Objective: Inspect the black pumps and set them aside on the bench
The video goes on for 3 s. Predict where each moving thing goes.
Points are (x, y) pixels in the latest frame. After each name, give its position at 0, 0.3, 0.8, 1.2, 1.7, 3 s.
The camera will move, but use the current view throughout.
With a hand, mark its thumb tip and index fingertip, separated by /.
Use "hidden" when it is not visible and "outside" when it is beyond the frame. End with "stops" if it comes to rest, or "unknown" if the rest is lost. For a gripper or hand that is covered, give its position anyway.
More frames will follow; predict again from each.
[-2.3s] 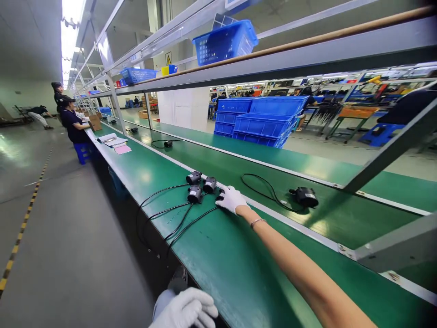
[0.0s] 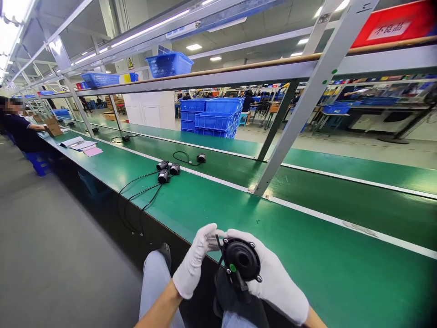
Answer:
black pump with cable: (240, 260) (243, 256) (240, 254) (246, 251) (245, 251) (245, 255)
left hand: (201, 242)/(214, 228) (203, 261)/(210, 265) (213, 310)/(213, 309) (204, 307)/(200, 310) (198, 304)/(195, 307) (193, 304)/(193, 306)
right hand: (232, 269)/(226, 236) (234, 268)/(228, 236) (230, 260)/(226, 230) (233, 255)/(230, 228) stops

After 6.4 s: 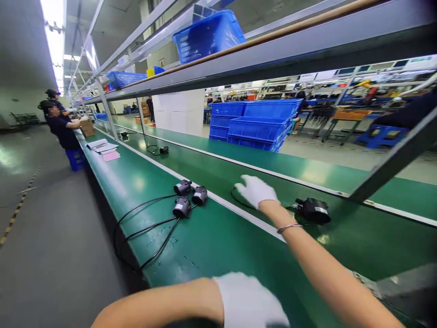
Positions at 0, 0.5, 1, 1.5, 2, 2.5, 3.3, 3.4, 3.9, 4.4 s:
black pump with cable: (182, 208) (174, 219) hidden hidden hidden hidden hidden hidden outside hidden
left hand: outside/(275, 323) (157, 261)/(166, 255) unknown
right hand: (237, 188)/(243, 183) (175, 225)/(180, 203) unknown

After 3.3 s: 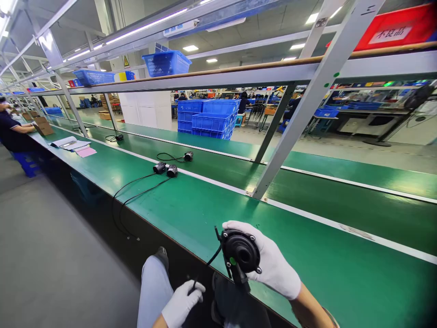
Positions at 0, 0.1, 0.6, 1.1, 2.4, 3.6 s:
black pump with cable: (240, 252) (244, 250) (246, 246) (248, 246) (251, 247) (260, 224)
left hand: (201, 292)/(203, 292) (194, 299)/(197, 297) (184, 302)/(187, 303) (185, 299)/(187, 302) (184, 300)/(187, 303) (186, 307)/(187, 310)
right hand: (234, 260)/(226, 229) (237, 259)/(229, 227) (239, 254)/(233, 223) (240, 254)/(234, 224) (242, 256)/(236, 224) (252, 224)/(250, 235)

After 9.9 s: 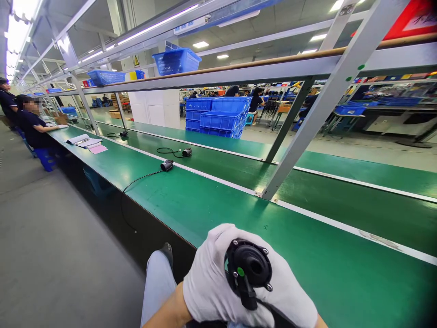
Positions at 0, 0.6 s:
left hand: (268, 313)/(239, 231) (233, 270)/(236, 237)

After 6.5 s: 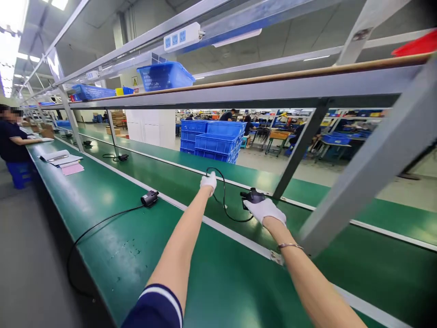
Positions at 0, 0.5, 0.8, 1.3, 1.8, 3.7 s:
black pump with cable: (253, 200) (221, 212) stops
black pump with cable: (150, 199) (150, 199) (141, 203) outside hidden outside
left hand: (217, 171)/(212, 171) (154, 248)/(156, 240) (120, 260)/(128, 252) (153, 273)/(190, 276) unknown
right hand: (243, 201)/(256, 207) (180, 189)/(184, 186) (141, 201)/(144, 196) outside/(154, 266) unknown

